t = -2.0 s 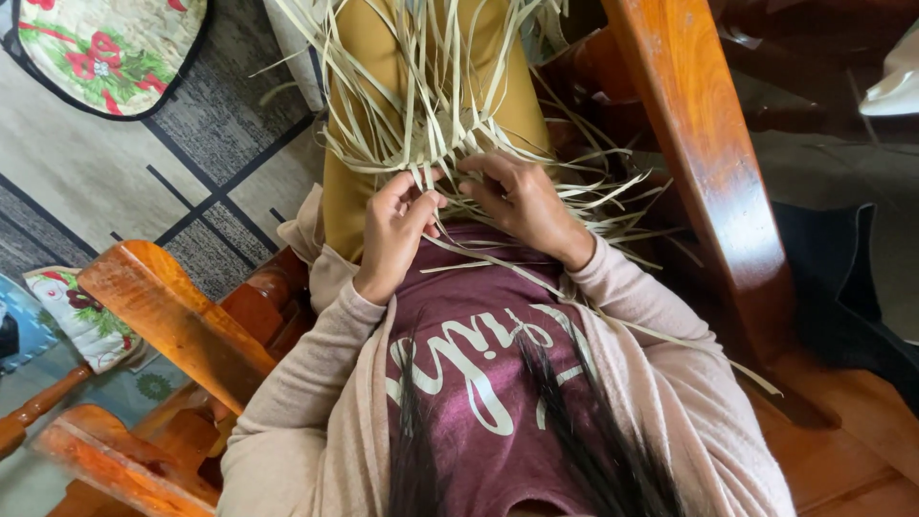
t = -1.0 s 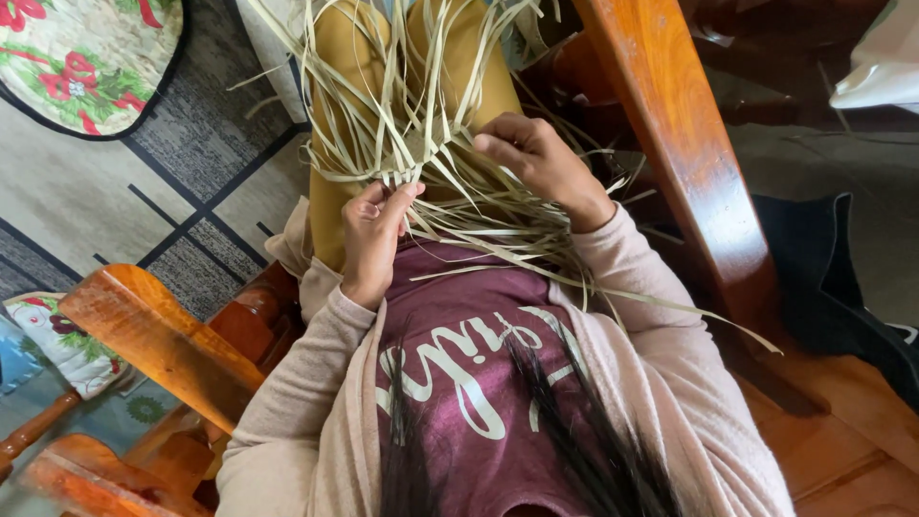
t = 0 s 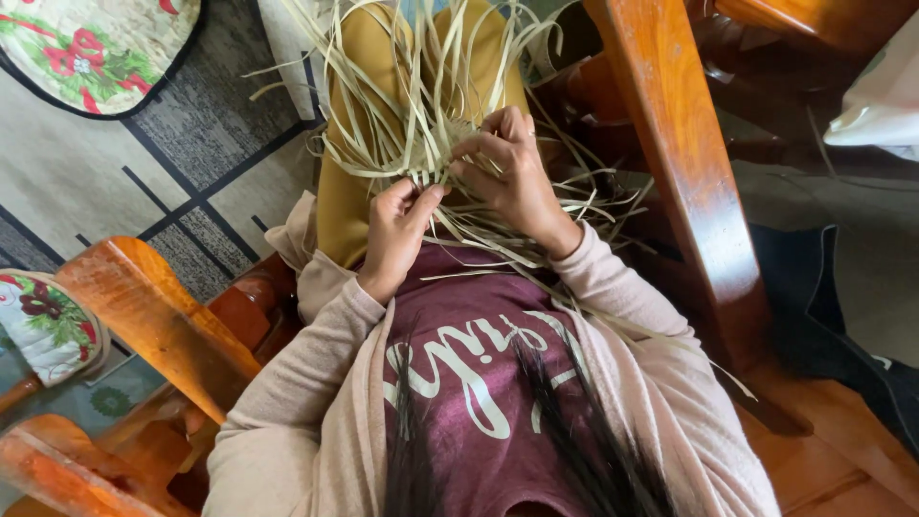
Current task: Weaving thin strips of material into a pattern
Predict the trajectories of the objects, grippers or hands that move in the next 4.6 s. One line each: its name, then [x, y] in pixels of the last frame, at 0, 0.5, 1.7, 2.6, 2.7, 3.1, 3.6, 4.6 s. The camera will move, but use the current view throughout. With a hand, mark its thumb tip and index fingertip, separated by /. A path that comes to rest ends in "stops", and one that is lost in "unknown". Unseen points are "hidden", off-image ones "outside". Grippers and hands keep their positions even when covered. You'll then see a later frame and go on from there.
woven palm piece with loose strips: [435, 152] [420, 162] [448, 144] [458, 138] [459, 134] [444, 139] [447, 134] [474, 136]
left hand: [437, 194]/[442, 199] [421, 213]/[410, 214] [436, 177]/[428, 170] [427, 165]/[426, 167] [433, 165]/[434, 167] [433, 179]/[440, 183] [438, 175]/[440, 162] [459, 162]/[462, 162]
right hand: [452, 166]/[457, 155] [388, 181]/[385, 183] [462, 161]/[473, 166] [480, 177]/[478, 171] [490, 168]/[483, 162] [441, 156]/[447, 157] [439, 161]/[449, 152] [474, 206]/[481, 186]

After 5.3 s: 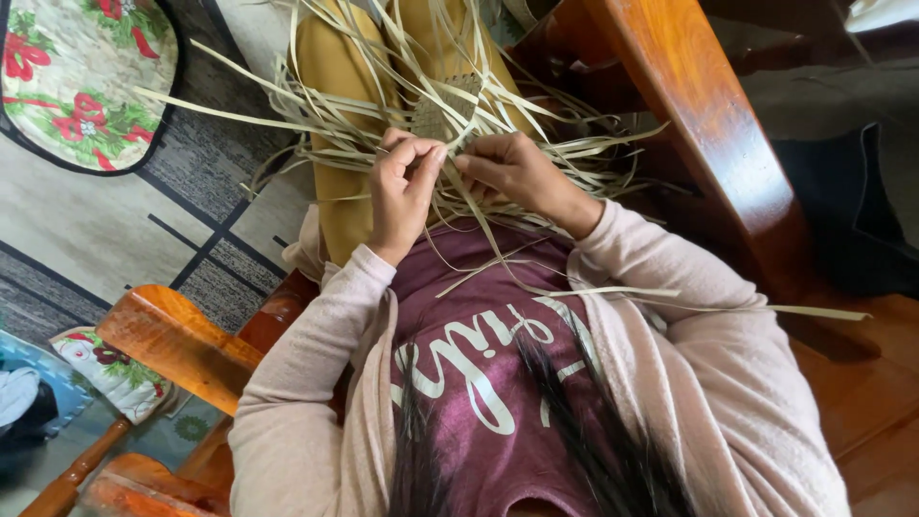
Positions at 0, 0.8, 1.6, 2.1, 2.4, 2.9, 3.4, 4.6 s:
left hand: [441, 149]/[446, 150] [450, 158]/[441, 163] [436, 153]/[435, 164] [430, 149]/[422, 157] [430, 148]/[423, 158] [453, 162]/[438, 172] [445, 152]/[437, 159] [446, 157]/[437, 163]
right hand: [459, 167]/[460, 182] [439, 137]/[455, 134] [457, 181]/[464, 176] [467, 177]/[463, 156] [464, 172]/[468, 145] [442, 142]/[455, 157] [426, 115]/[446, 120] [492, 135]/[498, 125]

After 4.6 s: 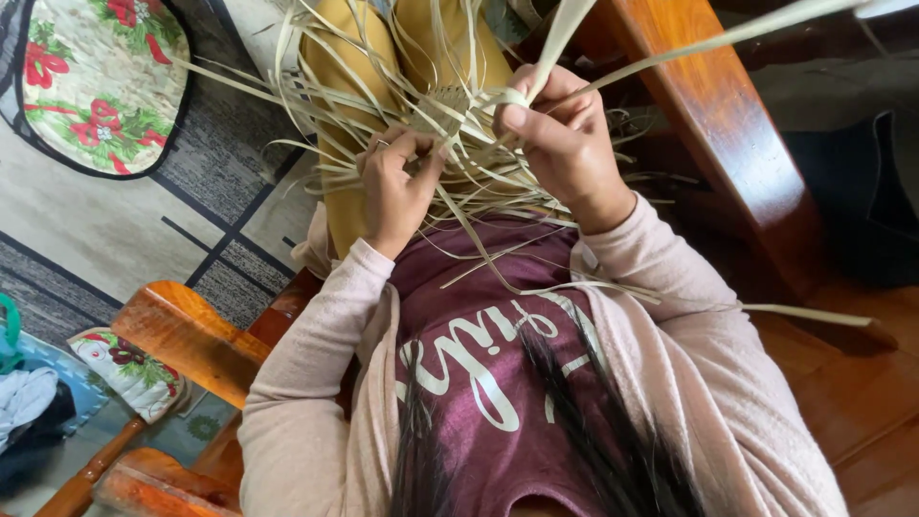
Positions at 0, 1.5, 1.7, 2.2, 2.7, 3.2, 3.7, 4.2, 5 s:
woven palm piece with loose strips: [448, 115] [432, 112] [436, 114] [432, 118] [430, 117] [438, 115] [444, 124] [439, 117] [458, 119]
left hand: [448, 151]/[439, 157] [431, 135]/[436, 131] [432, 135]/[434, 140] [441, 146]/[428, 152] [445, 150]/[443, 153] [439, 152]/[446, 160] [462, 160]/[456, 143] [438, 135]/[432, 153] [453, 127]/[433, 154]
right hand: [491, 123]/[497, 115] [430, 146]/[441, 145] [425, 166]/[435, 158] [451, 166]/[467, 167] [446, 167]/[445, 164] [451, 145]/[452, 148] [469, 113]/[453, 108] [472, 101]/[490, 86] [480, 167]/[482, 145]

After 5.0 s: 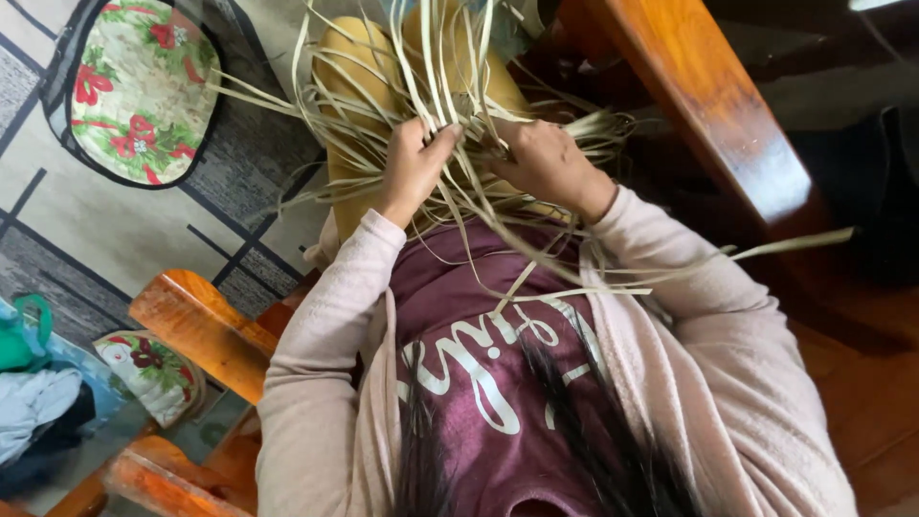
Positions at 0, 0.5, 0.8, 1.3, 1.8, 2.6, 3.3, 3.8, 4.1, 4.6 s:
woven palm piece with loose strips: [464, 121] [469, 114] [436, 162] [447, 127] [448, 120] [428, 136] [423, 147] [427, 133] stops
left hand: [459, 130]/[440, 156] [480, 142]/[479, 95] [448, 173]/[440, 117] [425, 125]/[410, 124] [423, 143]/[417, 146] [428, 168]/[426, 166] [438, 179]/[431, 182] [420, 173]/[425, 172] [417, 169]/[421, 167] [428, 172]/[430, 173]
right hand: [484, 167]/[486, 146] [305, 204]/[340, 200] [361, 183]/[319, 216] [470, 202]/[465, 208] [526, 141]/[515, 164] [431, 152]/[451, 153] [394, 133]/[410, 143] [433, 204]/[441, 206] [434, 213]/[432, 210] [439, 193]/[450, 186]

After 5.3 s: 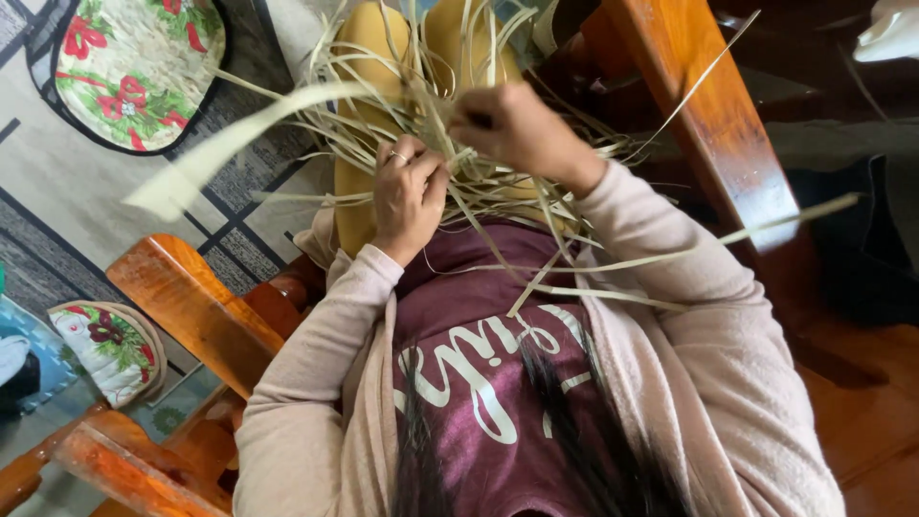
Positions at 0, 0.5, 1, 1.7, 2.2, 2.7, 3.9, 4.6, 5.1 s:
woven palm piece with loose strips: [442, 126] [450, 125] [455, 124] [447, 125] [441, 129] [438, 130] [448, 128] [441, 145] [440, 140]
left hand: [451, 161]/[447, 159] [439, 150]/[440, 160] [450, 156]/[443, 162] [453, 157]/[442, 162] [467, 160]/[454, 163] [456, 158]/[449, 155] [462, 163]/[453, 161] [472, 178]/[459, 182] [471, 176]/[446, 200]
right hand: [452, 126]/[462, 136] [446, 161]/[462, 166] [489, 148]/[489, 139] [449, 178]/[464, 182] [456, 119]/[461, 123] [435, 134]/[445, 141] [461, 141]/[462, 151] [456, 132]/[462, 140] [435, 138]/[462, 135]

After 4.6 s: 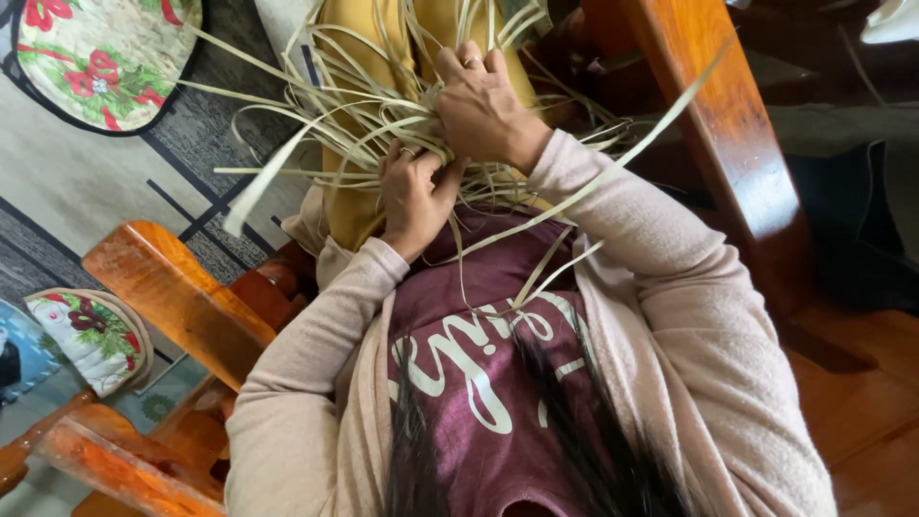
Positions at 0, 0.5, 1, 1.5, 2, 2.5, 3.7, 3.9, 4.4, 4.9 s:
woven palm piece with loose strips: [434, 126] [433, 121] [435, 113] [438, 117] [452, 114] [463, 99] [473, 106] [469, 107] [475, 145] [466, 112]
left hand: [466, 161]/[452, 166] [465, 159]/[439, 184] [454, 139]/[444, 134] [443, 131]/[448, 120] [459, 128]/[453, 148] [445, 119]/[450, 116] [468, 109]/[464, 126] [471, 116]/[464, 97] [481, 128]/[478, 107] [451, 114]/[429, 105]
right hand: [449, 113]/[455, 121] [427, 119]/[455, 116] [427, 89]/[449, 90] [446, 114]/[456, 61] [458, 102]/[480, 75] [485, 121]/[509, 77] [613, 41]/[612, 58] [480, 95]/[477, 93] [414, 115]/[419, 111] [452, 163]/[474, 86]

